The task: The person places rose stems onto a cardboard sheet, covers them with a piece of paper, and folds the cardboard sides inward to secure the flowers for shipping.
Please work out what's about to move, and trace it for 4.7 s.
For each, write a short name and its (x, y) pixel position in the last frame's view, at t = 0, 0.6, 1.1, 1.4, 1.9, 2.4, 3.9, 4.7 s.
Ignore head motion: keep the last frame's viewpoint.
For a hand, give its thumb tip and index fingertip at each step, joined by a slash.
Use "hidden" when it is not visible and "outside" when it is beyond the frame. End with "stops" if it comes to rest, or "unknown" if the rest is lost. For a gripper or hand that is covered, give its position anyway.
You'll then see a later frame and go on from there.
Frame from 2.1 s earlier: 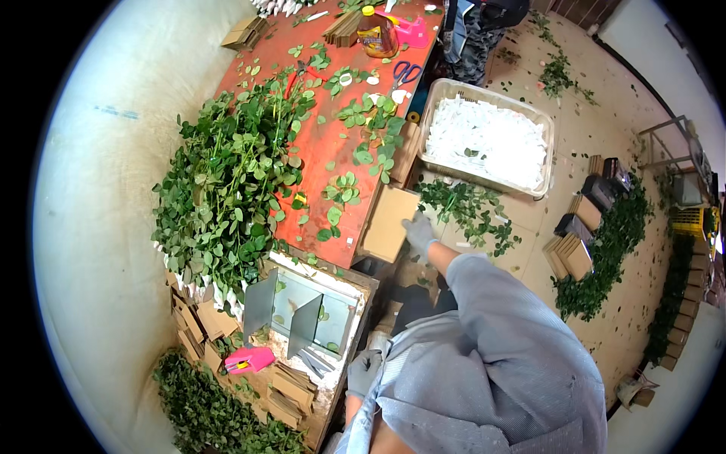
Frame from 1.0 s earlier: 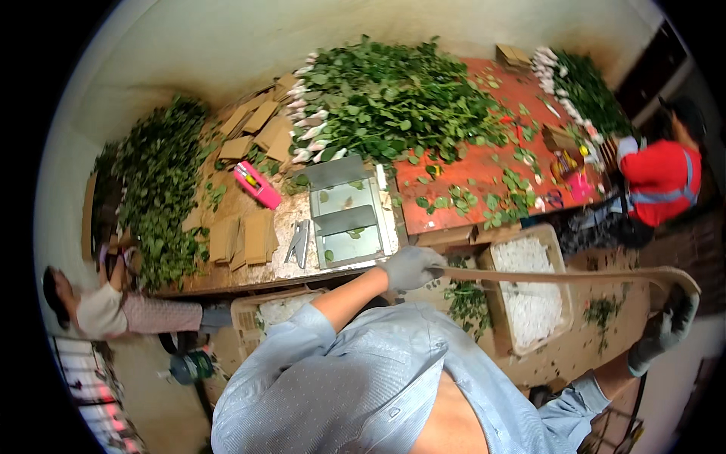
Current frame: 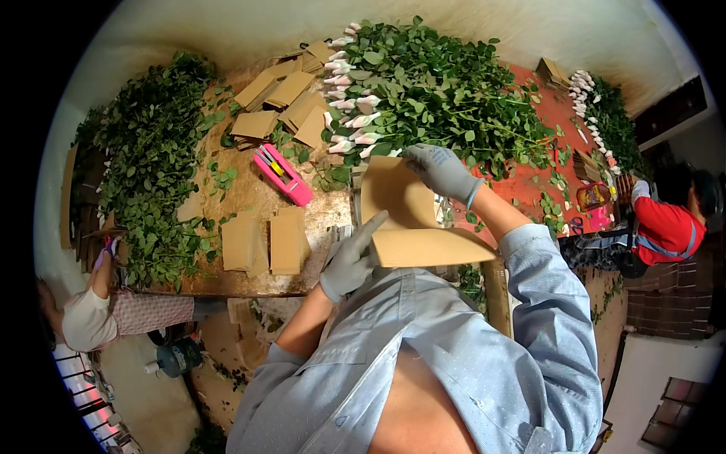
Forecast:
large corrugated cardboard sheet: (408, 221) (398, 224) (397, 233) (397, 236) (394, 227) (395, 223) (392, 204) (400, 218)
left hand: (384, 254)/(386, 218) (371, 258)/(375, 250) (370, 267)/(372, 256) (372, 263)/(372, 251) (362, 258)/(363, 253) (360, 257)/(361, 251) (403, 251)/(398, 241) (411, 183)/(409, 178)
right hand: (412, 165)/(410, 161) (388, 199)/(378, 181) (392, 227)/(380, 210) (388, 240)/(374, 220) (464, 249)/(466, 248) (381, 226)/(369, 207) (379, 238)/(360, 217) (378, 245)/(367, 224)

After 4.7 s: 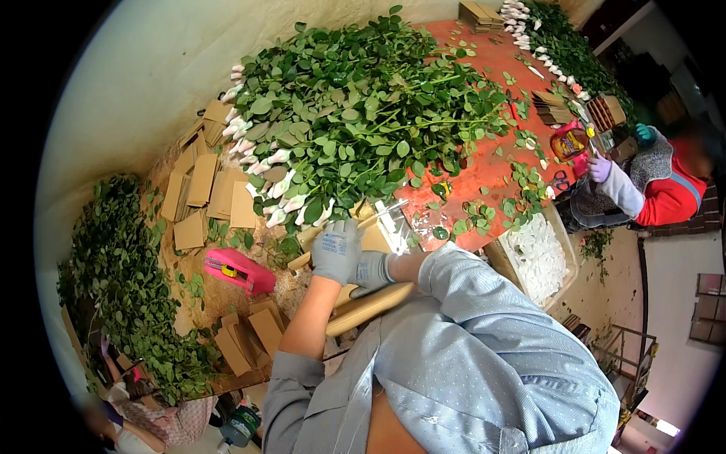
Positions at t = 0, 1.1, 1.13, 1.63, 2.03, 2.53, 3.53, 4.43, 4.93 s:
small cardboard piece: (268, 329) (268, 329) (268, 329) (267, 326) (304, 293) (341, 284) (346, 272) stops
left hand: (357, 233)/(354, 227) (356, 311)/(343, 298) (339, 310)/(322, 299) (284, 334)/(249, 332) (306, 302)/(303, 292) (339, 295)/(339, 285) (342, 320)/(337, 299) (344, 296)/(345, 285) (343, 296)/(346, 284)
right hand: (354, 297)/(336, 279) (357, 291)/(331, 273) (357, 291)/(331, 274) (356, 292)/(331, 275) (355, 291)/(329, 268) (347, 286)/(346, 275) (346, 265)/(352, 263) (335, 217)/(334, 209) (379, 158)/(374, 151)

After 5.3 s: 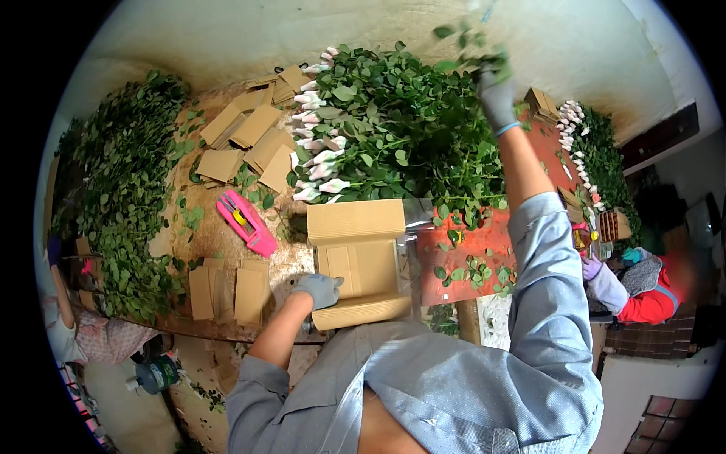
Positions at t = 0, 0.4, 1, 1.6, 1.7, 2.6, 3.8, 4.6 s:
rose stem with few leaves: (479, 59) (487, 82) (388, 270) (385, 295) (385, 295) (385, 294) stops
leafy rose stem: hidden hidden hidden hidden hidden hidden (438, 165) (445, 113)
white bud sleeve: hidden (427, 29) (338, 275) (335, 297) (335, 297) hidden hidden hidden
left hand: (336, 289)/(342, 279) (333, 291)/(338, 281) (332, 295)/(338, 283) (325, 294)/(323, 291) (328, 296)/(324, 295) (273, 373)/(266, 367) (341, 316)/(345, 305) (340, 315)/(343, 305)
right hand: (486, 69)/(487, 61) (485, 98)/(479, 92) (399, 278)/(394, 265) (350, 293)/(345, 288) (351, 294)/(346, 290) (347, 294)/(337, 290) (433, 172)/(433, 162) (453, 117)/(447, 97)

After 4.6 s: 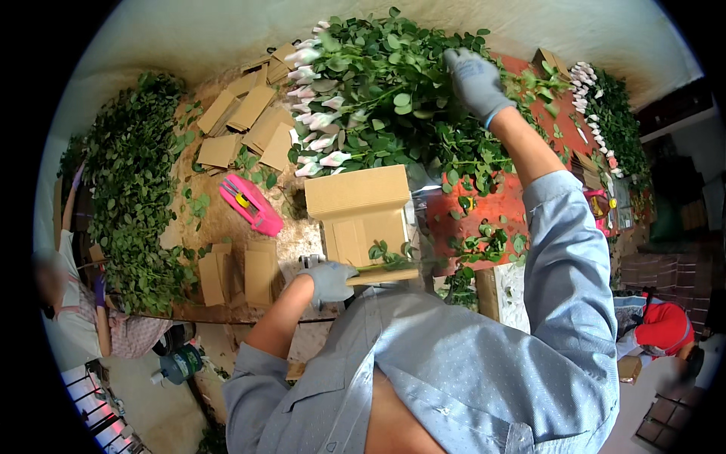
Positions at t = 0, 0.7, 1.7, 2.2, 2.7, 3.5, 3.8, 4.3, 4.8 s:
leafy rose stem: (448, 74) (467, 43) (435, 236) (430, 241) (426, 237) (427, 242) (432, 240) (435, 238) (429, 248)
white bud sleeve: (304, 54) (322, 31) (345, 247) (346, 259) (347, 256) (346, 257) (346, 259) (346, 258) hidden
left hand: (351, 289)/(353, 278) (348, 289)/(351, 279) (347, 293)/(350, 279) (343, 286)/(350, 271) (324, 260)/(325, 259) (357, 302)/(360, 274) (354, 305)/(354, 275) (361, 292)/(356, 270) (363, 296)/(357, 267)
right hand: (457, 78)/(449, 57) (498, 44)/(487, 30) (380, 244)/(376, 236) (358, 259)/(348, 248) (362, 257)/(350, 245) (357, 257)/(348, 248) (355, 260)/(348, 253) (367, 249)/(362, 240) (429, 175)/(430, 173)

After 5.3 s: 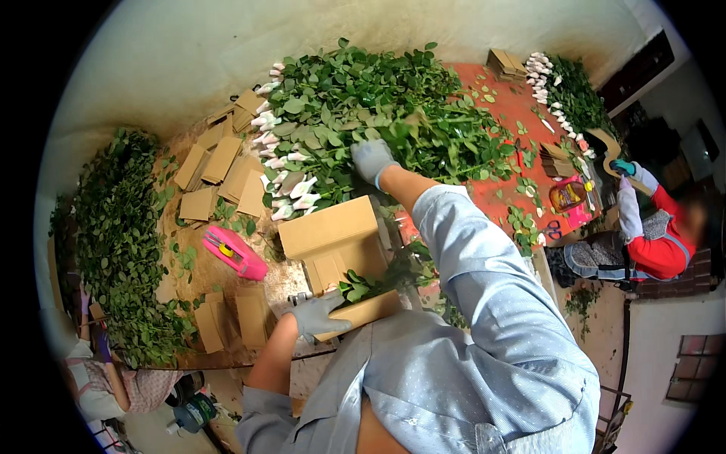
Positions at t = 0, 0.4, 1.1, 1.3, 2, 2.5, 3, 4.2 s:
leafy rose stem: (386, 145) (354, 86) (348, 168) (388, 147) (399, 253) (406, 252) stops
white bud sleeve: hidden (234, 109) (223, 223) (274, 173) (308, 280) (323, 275) (329, 283) (329, 281)
right hand: (359, 158)/(357, 151) (379, 92)/(369, 86) (378, 168)/(362, 157) (399, 152)/(389, 138) (421, 256)/(411, 241) (355, 273)/(346, 265) (347, 280)/(334, 272) (338, 290)/(334, 272)

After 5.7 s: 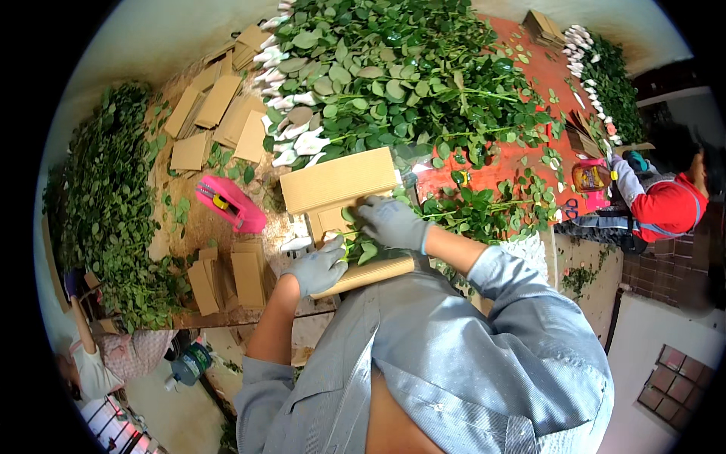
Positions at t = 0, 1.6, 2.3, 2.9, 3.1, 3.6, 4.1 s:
leafy rose stem: hidden (395, 5) (409, 203) stops
white bud sleeve: hidden outside (329, 221) (326, 226) (326, 225) (328, 224) (272, 238)
left hand: (342, 266)/(342, 252) (348, 261)/(347, 251) (347, 264)/(344, 255) (345, 269)/(343, 251) (336, 256)/(337, 238) (317, 233)/(314, 228) (339, 263)/(346, 244)
right hand: (367, 230)/(361, 213) (416, 21)/outside (416, 207)/(407, 198) (347, 229)/(339, 213) (346, 227)/(337, 211) (352, 221)/(341, 210) (347, 226)/(338, 212)

